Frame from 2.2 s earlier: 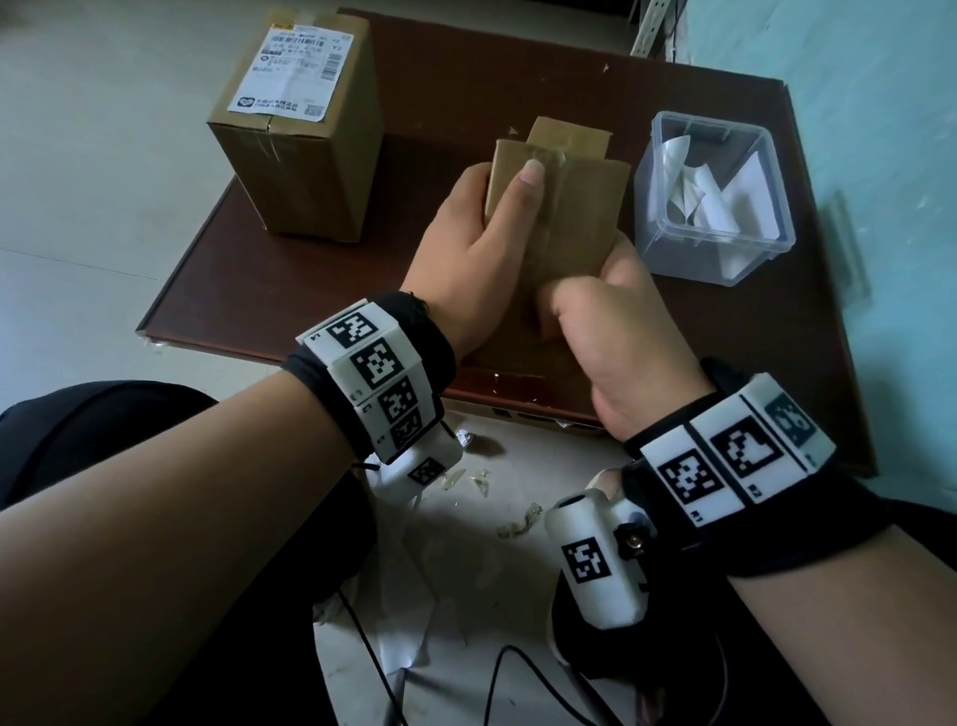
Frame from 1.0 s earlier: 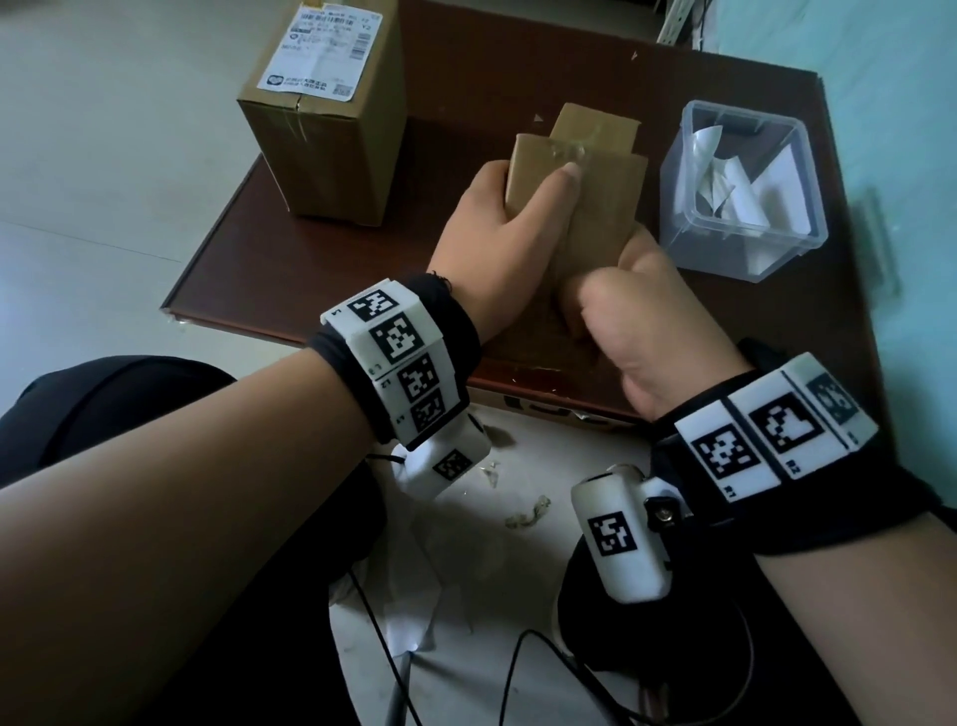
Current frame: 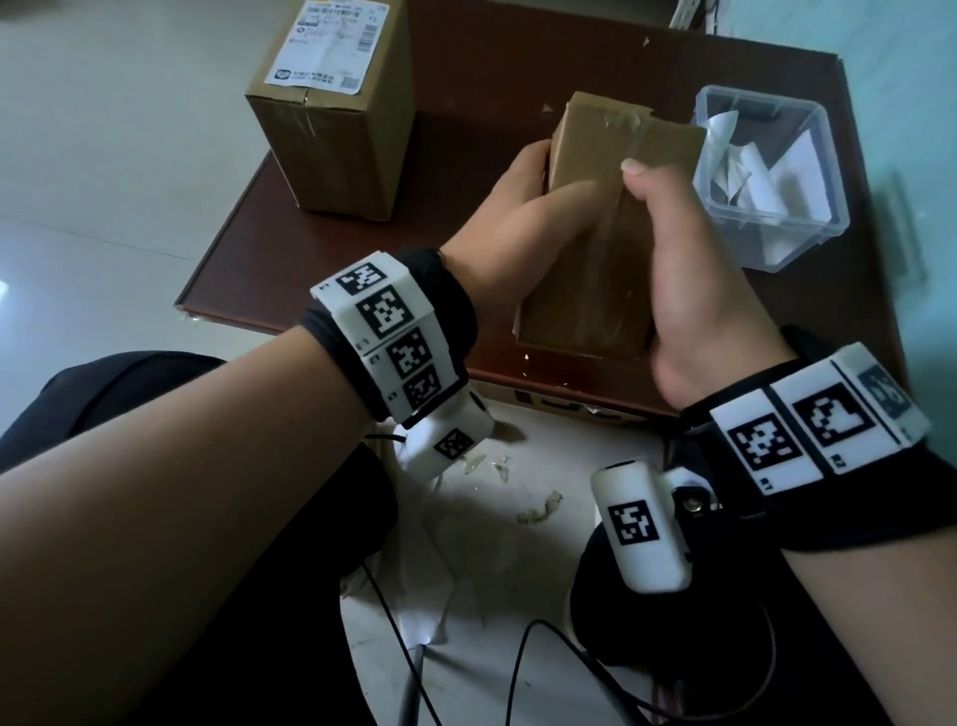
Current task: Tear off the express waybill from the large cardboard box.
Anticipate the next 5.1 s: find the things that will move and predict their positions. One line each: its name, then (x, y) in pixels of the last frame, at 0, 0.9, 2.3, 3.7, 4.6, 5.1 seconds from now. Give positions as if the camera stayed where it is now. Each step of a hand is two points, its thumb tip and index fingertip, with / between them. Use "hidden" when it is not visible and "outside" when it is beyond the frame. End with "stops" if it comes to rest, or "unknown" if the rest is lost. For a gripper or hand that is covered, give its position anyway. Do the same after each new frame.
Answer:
small taped cardboard box: (610, 232) (548, 111) (501, 90) (500, 137) stops
large cardboard box: (335, 105) (335, 105) (335, 105) (335, 105) (290, 91) outside
white express waybill: (327, 45) (327, 45) (327, 45) (327, 45) (273, 27) outside
left hand: (608, 208)/(588, 165) (550, 186)/(498, 140) (481, 96)/(484, 129) (324, 36)/outside (224, 39)/(237, 98) outside
right hand: (625, 161)/(591, 190) (568, 116)/(599, 99) (497, 109)/(549, 106) (352, 46)/(390, 48) (313, 77)/(307, 137) (351, 12)/(319, 47)

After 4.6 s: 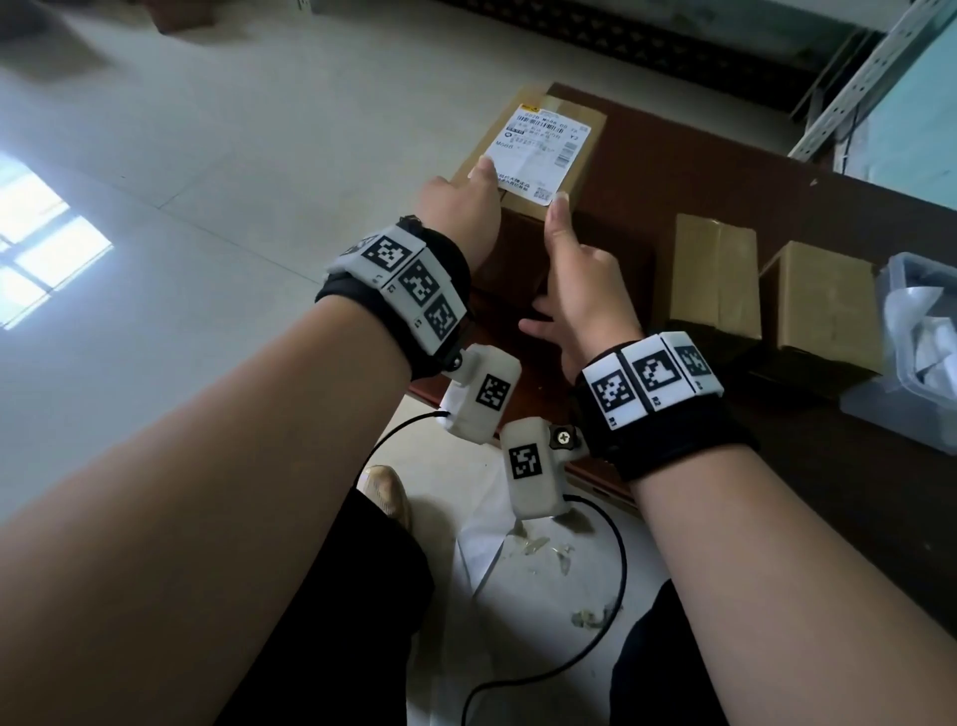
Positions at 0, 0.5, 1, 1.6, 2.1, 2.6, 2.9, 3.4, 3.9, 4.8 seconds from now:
large cardboard box: (523, 202) (620, 139) (811, 141) outside outside outside outside outside outside outside
white express waybill: (535, 153) (644, 69) (870, 51) outside outside outside outside outside outside outside
left hand: (476, 148)/(453, 187) (592, 90)/(564, 118) (770, 100)/(712, 108) outside/(935, 247) outside/(842, 246) (872, 319)/(839, 348) (889, 323)/(831, 367) (856, 307)/(787, 368) (920, 304)/(832, 274) outside/(929, 317)
right hand: (555, 198)/(534, 248) (640, 169)/(602, 194) (821, 170)/(773, 176) outside outside outside outside outside outside outside

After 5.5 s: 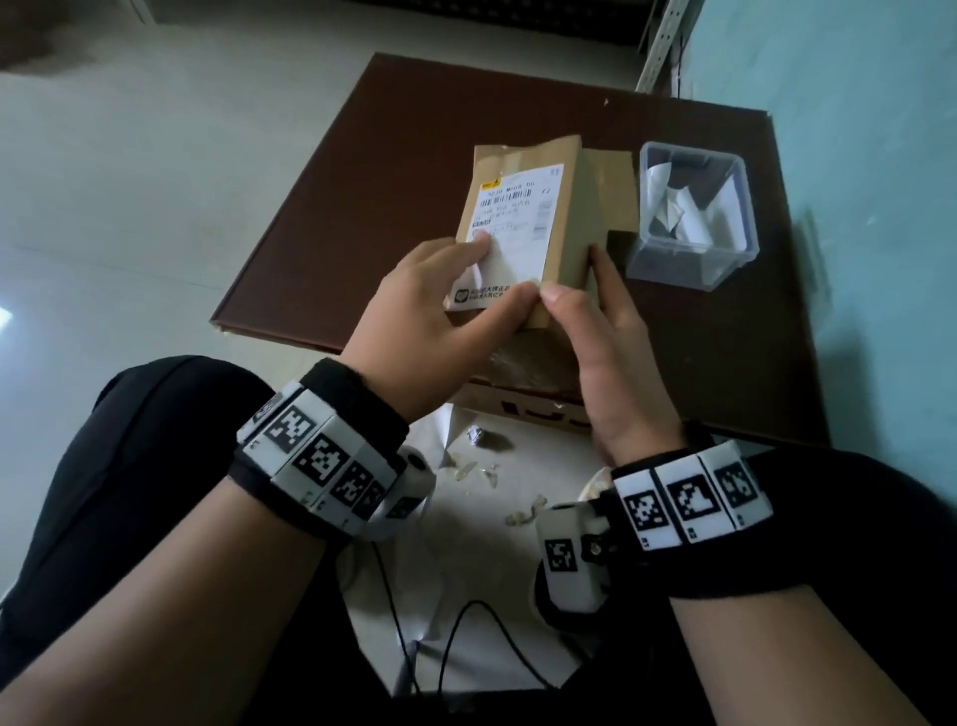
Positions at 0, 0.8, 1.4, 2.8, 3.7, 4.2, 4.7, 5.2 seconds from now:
large cardboard box: (532, 269) (525, 290) (521, 289) (522, 294) (522, 291) (527, 292) stops
left hand: (527, 277)/(485, 234) (522, 303)/(521, 306) (515, 300)/(512, 309) (498, 286)/(495, 290) (493, 279)/(491, 291) (523, 278)/(506, 280) (516, 294)/(503, 302) (515, 298)/(510, 298)
right hand: (544, 283)/(575, 234) (550, 286)/(547, 250) (542, 289)/(557, 255) (540, 279)/(569, 254) (548, 276)/(573, 249) (588, 270)/(553, 255) (578, 272)/(566, 259) (559, 275)/(569, 277)

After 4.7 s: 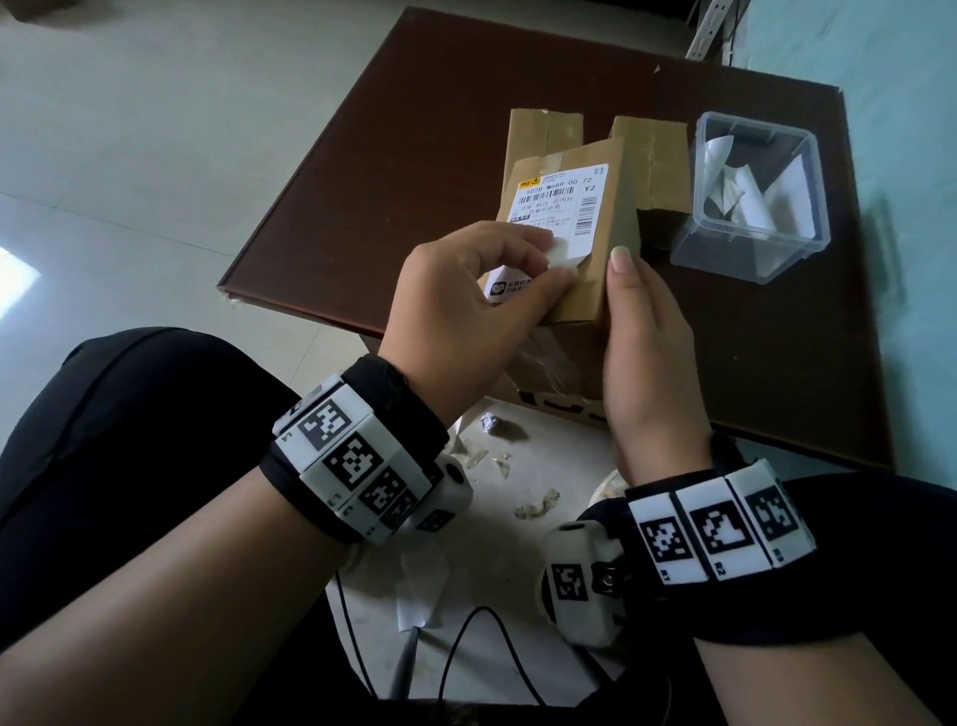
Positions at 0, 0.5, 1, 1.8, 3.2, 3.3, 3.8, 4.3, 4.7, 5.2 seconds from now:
left hand: (556, 272)/(540, 281) (554, 277)/(548, 278) (549, 275)/(536, 276) (543, 273)/(534, 273) (535, 262)/(537, 262) (534, 259)/(539, 254) (527, 253)/(528, 249) (526, 249)/(530, 254) (528, 252)/(522, 275) (526, 248)/(524, 269)
right hand: (632, 250)/(613, 237) (609, 252)/(614, 258) (603, 249)/(616, 250) (605, 254)/(622, 253) (604, 251)/(626, 244) (600, 254)/(626, 243) (606, 245)/(615, 241) (629, 246)/(610, 240) (583, 259)/(622, 242) (582, 272)/(619, 246)

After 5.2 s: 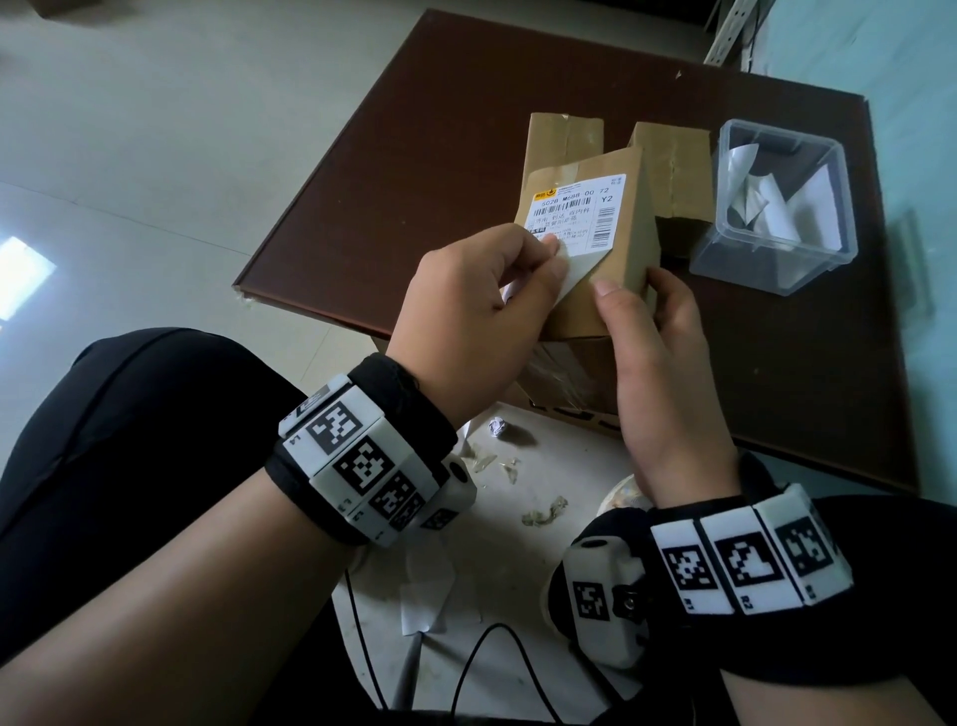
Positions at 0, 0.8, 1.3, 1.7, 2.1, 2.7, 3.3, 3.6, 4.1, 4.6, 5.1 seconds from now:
large cardboard box: (586, 280) (587, 282) (588, 283) (590, 283) (590, 283) (592, 282) (595, 283) (595, 282) (591, 283) (620, 303) (615, 302)
white express waybill: (576, 225) (577, 226) (579, 227) (580, 228) (581, 228) (583, 227) (584, 228) (585, 227) (586, 227) (615, 247) (605, 249)
left hand: (549, 255)/(545, 276) (545, 259)/(535, 286) (548, 255)/(536, 288) (555, 253)/(534, 291) (555, 254)/(531, 291) (556, 251)/(530, 286) (551, 251)/(530, 282) (548, 252)/(531, 280) (540, 260)/(579, 227) (583, 287)/(603, 282) (624, 298)/(592, 286)
right hand: (606, 280)/(641, 254) (613, 285)/(642, 254) (616, 283)/(643, 255) (610, 285)/(640, 258) (613, 286)/(640, 255) (615, 287)/(642, 255) (617, 288)/(647, 255) (617, 289)/(649, 255) (610, 288)/(646, 255) (625, 271)/(684, 264) (638, 287)/(688, 247)

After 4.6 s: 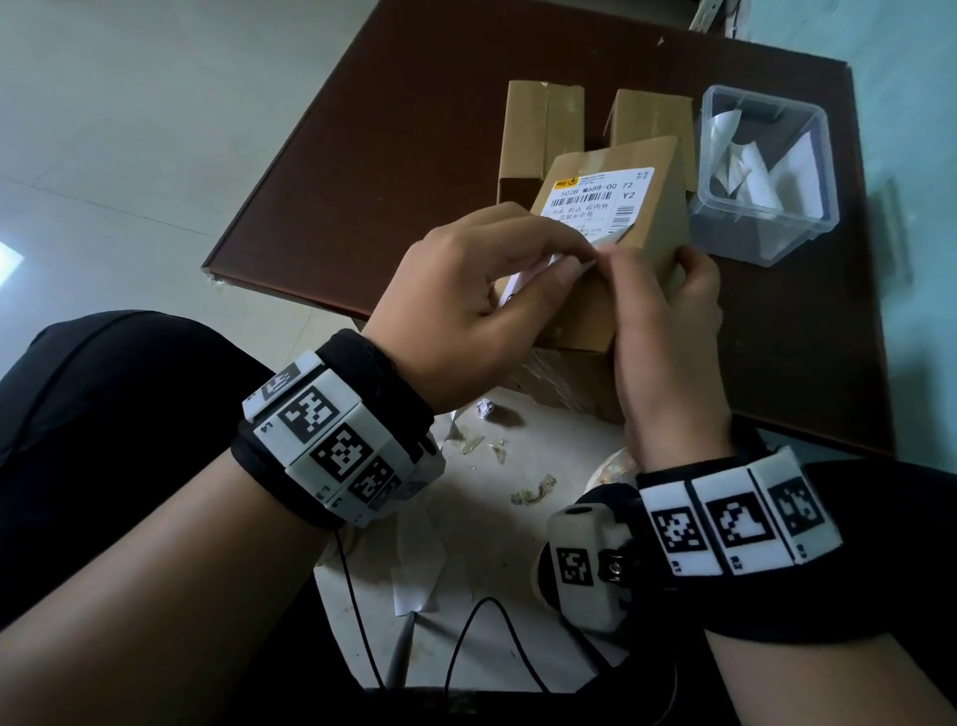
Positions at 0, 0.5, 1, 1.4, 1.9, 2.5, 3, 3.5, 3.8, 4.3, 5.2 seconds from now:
white express waybill: (594, 213) (584, 215) (581, 211) (574, 216) (574, 213) stops
left hand: (562, 256)/(583, 250) (604, 266)/(572, 255) (584, 263)/(568, 246) (578, 263)/(538, 282) (564, 260)/(538, 274) (565, 266)/(523, 282) (568, 261)/(519, 279) (565, 259)/(519, 278) (564, 257)/(516, 276) (562, 253)/(515, 273) (556, 252)/(509, 275)
right hand: (605, 238)/(667, 233) (618, 254)/(670, 214) (616, 252)/(669, 210) (610, 252)/(658, 207) (607, 245)/(657, 204) (616, 255)/(660, 212) (614, 254)/(662, 215) (614, 258)/(664, 215) (607, 250)/(657, 212) stops

